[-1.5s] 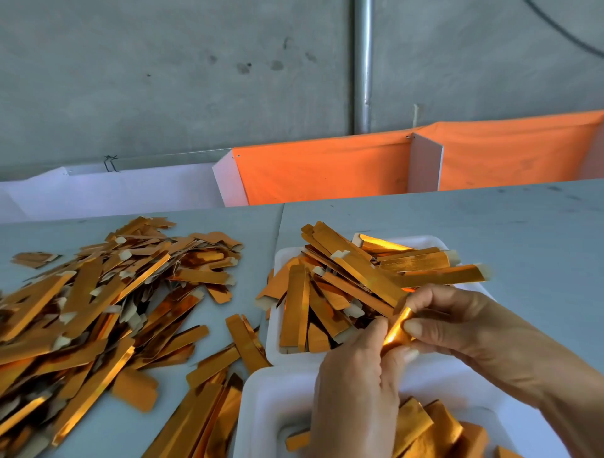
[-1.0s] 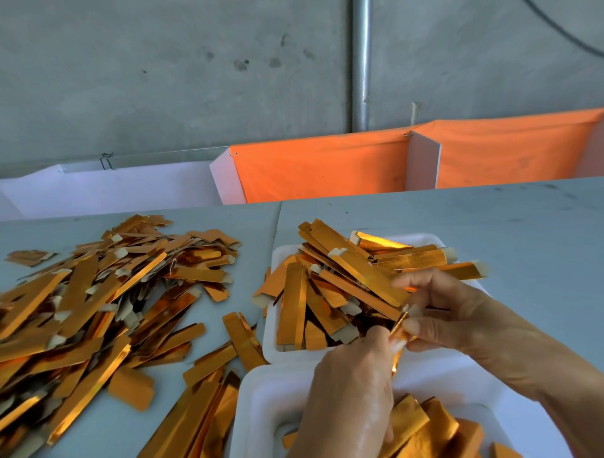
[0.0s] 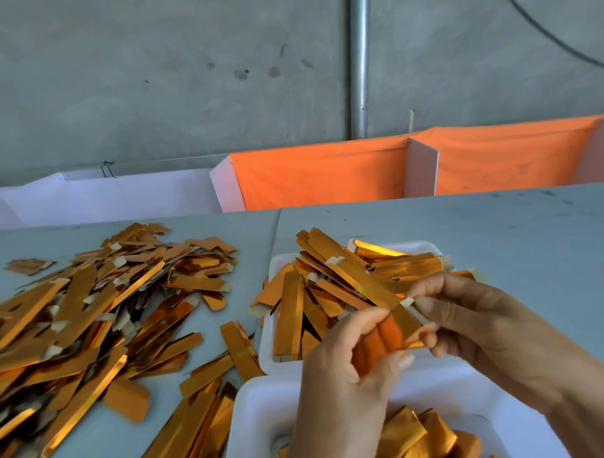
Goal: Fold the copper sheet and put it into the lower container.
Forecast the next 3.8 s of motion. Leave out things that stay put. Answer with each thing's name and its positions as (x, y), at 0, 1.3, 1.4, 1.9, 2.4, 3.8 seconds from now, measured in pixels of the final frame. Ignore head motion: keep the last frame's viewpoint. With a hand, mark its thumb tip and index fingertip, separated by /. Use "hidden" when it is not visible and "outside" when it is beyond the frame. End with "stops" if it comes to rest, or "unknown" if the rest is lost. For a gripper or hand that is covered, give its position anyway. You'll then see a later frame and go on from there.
copper foil sheet: (387, 335) (382, 350) (382, 350) (382, 355) stops
left hand: (423, 362)/(407, 307) (403, 362)/(402, 325) (402, 364)/(405, 331) (403, 368)/(408, 331) (396, 361)/(398, 319) (405, 362)/(409, 332)
right hand: (421, 308)/(408, 311) (426, 314)/(405, 328) (422, 320)/(399, 322) (405, 348)/(408, 338) (407, 352)/(402, 342) (414, 343)/(401, 335)

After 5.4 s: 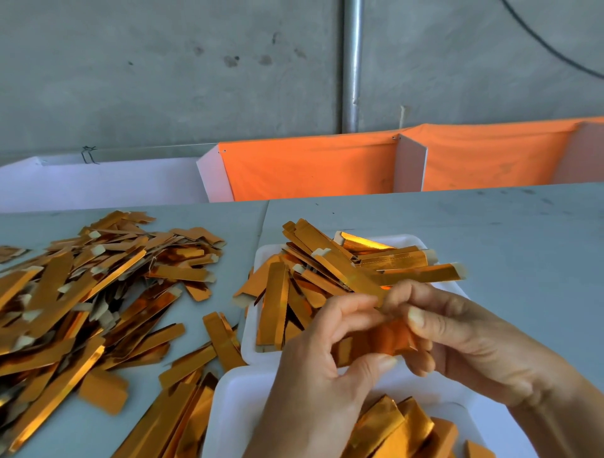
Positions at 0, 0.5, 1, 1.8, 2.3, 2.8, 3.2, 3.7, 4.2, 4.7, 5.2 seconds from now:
copper foil sheet: (376, 340) (379, 305) (349, 322) (386, 341) (368, 333) (367, 332) (365, 336) (367, 338) (374, 344) (369, 344) (363, 337)
left hand: (403, 361)/(397, 297) (384, 359)/(416, 327) (361, 335)/(350, 299) (379, 325)/(384, 282) (406, 351)/(416, 316) (404, 351)/(402, 302) (402, 353)/(393, 304) (409, 359)/(402, 307) (415, 372)/(415, 314) (410, 366)/(414, 322) (406, 360)/(404, 312)

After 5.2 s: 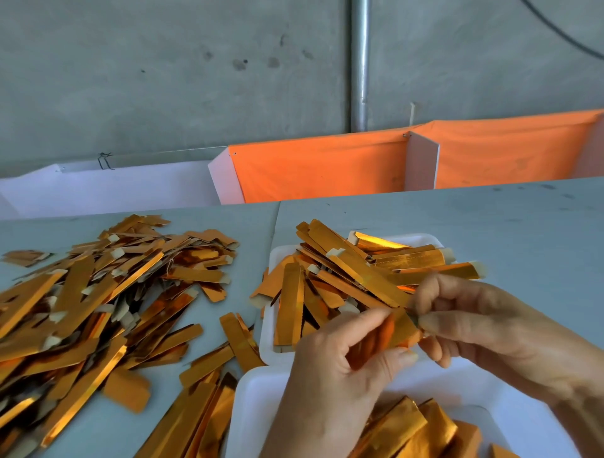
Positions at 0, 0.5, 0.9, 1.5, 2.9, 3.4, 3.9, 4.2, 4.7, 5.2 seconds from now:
copper foil sheet: (385, 337) (387, 341) (388, 343) (389, 345) (387, 342) (397, 347) (402, 351) (398, 352) (420, 432) hidden
copper foil sheet: (352, 291) (352, 291) (352, 291) (352, 291) (352, 291) (352, 291) (352, 291) (352, 291) (352, 291) (348, 257)
left hand: (430, 361)/(427, 312) (427, 361)/(424, 309) (433, 368)/(419, 306) (420, 364)/(405, 305) (414, 364)/(401, 301) (430, 373)/(433, 317) (432, 377)/(433, 313) (432, 381)/(434, 320) (419, 364)/(404, 318) (347, 302)/(326, 270)
right hand: (431, 343)/(426, 332) (456, 323)/(407, 317) (425, 329)/(414, 316) (426, 352)/(417, 333) (409, 333)/(398, 324) (424, 334)/(408, 328) (427, 339)/(413, 338) (409, 332)/(415, 342) (386, 306)/(377, 318) (384, 313)/(378, 320)

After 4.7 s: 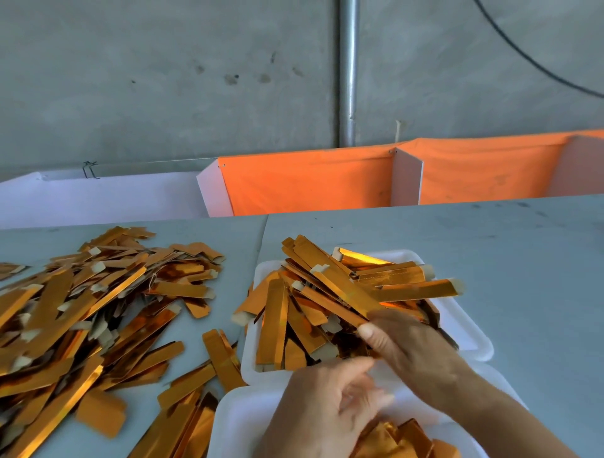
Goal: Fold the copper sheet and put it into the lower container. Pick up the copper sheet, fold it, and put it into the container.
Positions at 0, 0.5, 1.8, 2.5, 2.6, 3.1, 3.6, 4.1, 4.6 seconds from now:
copper foil sheet: (336, 309) (328, 278) (358, 360) (364, 340) (363, 343) (359, 336) (377, 338) (361, 339) (364, 332)
left hand: (396, 384)/(383, 337) (327, 322)/(307, 290) (348, 339)/(378, 340) (404, 358)/(396, 318) (401, 358)/(370, 297) (379, 351)/(355, 296) (387, 346)/(404, 311) (400, 426)/(363, 347) (364, 382)/(369, 322)
right hand: (365, 325)/(359, 336) (364, 332)/(357, 339) (385, 331)/(376, 322) (380, 324)/(379, 322) (386, 326)/(381, 324) (379, 336)/(378, 320) (382, 332)/(388, 339) (375, 330)/(359, 335) (378, 338)/(358, 331)

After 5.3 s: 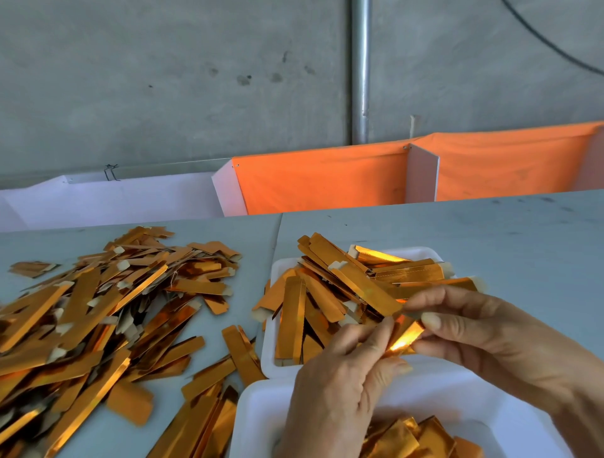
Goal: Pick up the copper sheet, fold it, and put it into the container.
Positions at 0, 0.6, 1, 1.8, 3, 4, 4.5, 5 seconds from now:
copper foil sheet: (400, 337) (396, 335) (396, 338) (381, 346) (379, 350) (373, 352) (371, 360) (375, 360)
left hand: (421, 373)/(410, 306) (400, 352)/(400, 302) (410, 357)/(398, 300) (400, 358)/(393, 332) (405, 366)/(393, 336) (395, 367)/(392, 338) (396, 371)/(391, 338) (398, 370)/(393, 343)
right hand: (426, 333)/(406, 317) (444, 344)/(412, 315) (419, 338)/(401, 314) (409, 336)/(403, 331) (399, 337)/(406, 338) (413, 337)/(391, 332) (397, 359)/(403, 351) (406, 359)/(400, 349)

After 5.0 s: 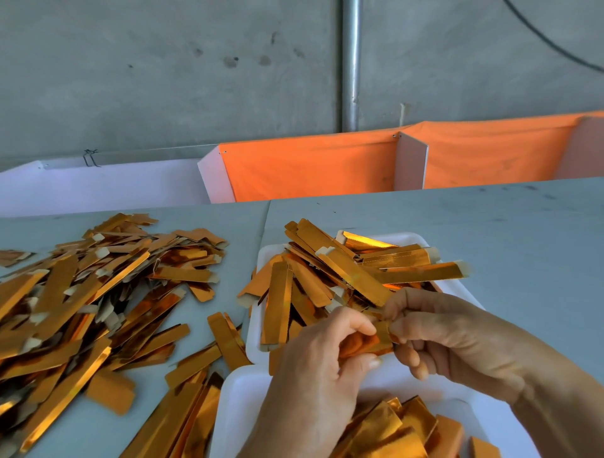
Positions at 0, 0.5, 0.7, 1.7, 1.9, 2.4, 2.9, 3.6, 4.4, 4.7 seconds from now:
copper foil sheet: (361, 343) (361, 346) (362, 349) (360, 343) (368, 331) (349, 302) (359, 357) (375, 326) (368, 326) (353, 319)
left hand: (382, 352)/(379, 325) (382, 353)/(379, 322) (382, 355)/(382, 319) (384, 352)/(387, 326) (391, 346)/(392, 305) (354, 308)/(314, 270) (361, 330)/(386, 321) (392, 335)/(357, 273) (381, 330)/(352, 269) (368, 326)/(341, 270)
right hand: (391, 341)/(385, 332) (374, 339)/(377, 328) (385, 344)/(375, 331) (395, 345)/(389, 333) (396, 304)/(346, 333) (352, 358)/(360, 330) (393, 290)/(368, 273) (382, 290)/(391, 291) (366, 313)/(374, 304) (358, 323)/(359, 315)

